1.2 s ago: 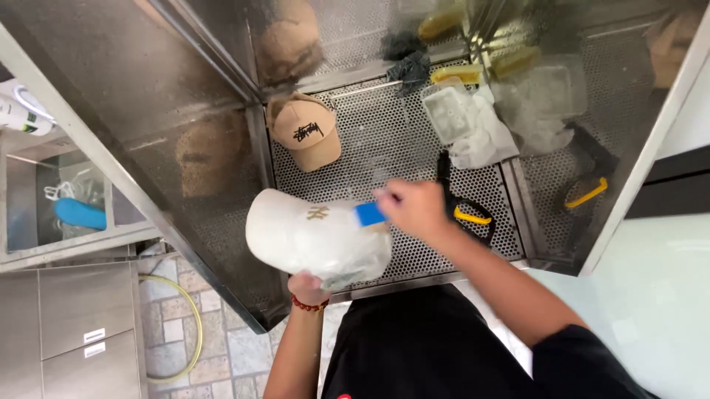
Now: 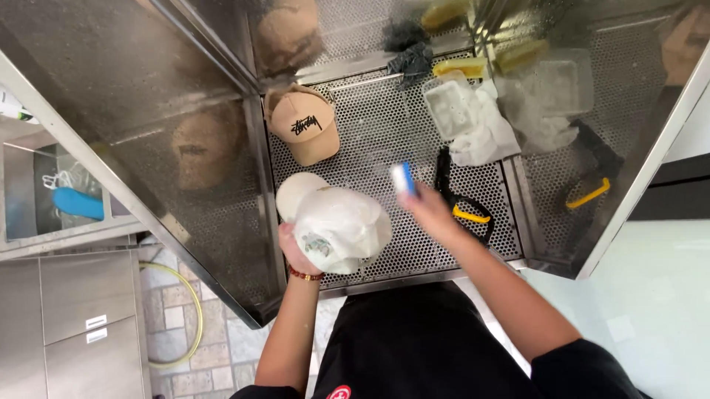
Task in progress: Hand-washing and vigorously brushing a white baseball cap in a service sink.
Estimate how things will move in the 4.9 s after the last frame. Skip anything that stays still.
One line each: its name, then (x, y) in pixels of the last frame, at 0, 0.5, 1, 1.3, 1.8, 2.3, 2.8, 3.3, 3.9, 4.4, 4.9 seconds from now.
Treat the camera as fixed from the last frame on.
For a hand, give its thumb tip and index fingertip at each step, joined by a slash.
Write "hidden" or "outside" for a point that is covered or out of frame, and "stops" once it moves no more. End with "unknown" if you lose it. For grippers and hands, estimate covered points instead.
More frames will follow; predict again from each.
white baseball cap: (335, 226) (364, 208) (354, 206) (328, 225) (330, 249) (334, 252) (333, 244) (332, 243) (335, 248) stops
blue scrub brush with red handle: (405, 182) (412, 193) (396, 207) (410, 177) (409, 124) (408, 132) (347, 221) (338, 235) (354, 216) (347, 223) (345, 225)
left hand: (289, 225)/(319, 199) (316, 203)/(336, 204) (334, 227)/(346, 217) (318, 236)/(319, 212) (323, 245)/(320, 233) (312, 245)/(324, 236) (323, 243)/(331, 228) (330, 245)/(327, 235) (331, 247)/(327, 236) stops
right hand: (401, 197)/(399, 195) (389, 206)/(397, 206) (377, 218)/(373, 219) (403, 199)/(407, 185) (415, 135)/(421, 122) (419, 146)/(419, 145) (356, 234)/(354, 216) (352, 241)/(349, 221) (357, 234)/(352, 216) (349, 242)/(346, 225) (351, 247)/(344, 225)

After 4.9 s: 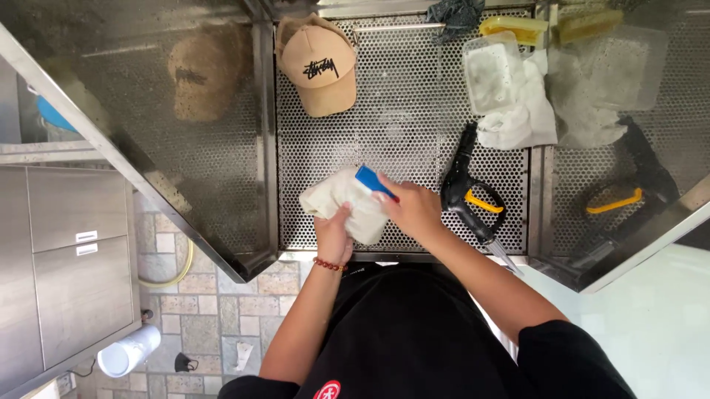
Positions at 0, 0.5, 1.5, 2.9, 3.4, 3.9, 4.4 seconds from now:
white baseball cap: (348, 204) (348, 200) (344, 192) (347, 191) (348, 192) (352, 188) (353, 183)
blue scrub brush with red handle: (371, 181) (370, 180) (355, 192) (378, 156) (377, 156) (381, 164) (352, 182)
left hand: (347, 203)/(341, 188) (348, 205)/(343, 185) (328, 197)/(349, 177) (325, 194)/(347, 171) (321, 192)/(345, 169) (329, 194)/(348, 169) (326, 184)/(346, 164)
right hand: (372, 205)/(370, 180) (374, 203)/(370, 181) (365, 213)/(365, 185) (378, 182)/(381, 157) (375, 182)/(379, 159) (393, 171)/(401, 157) (360, 196)/(378, 176)

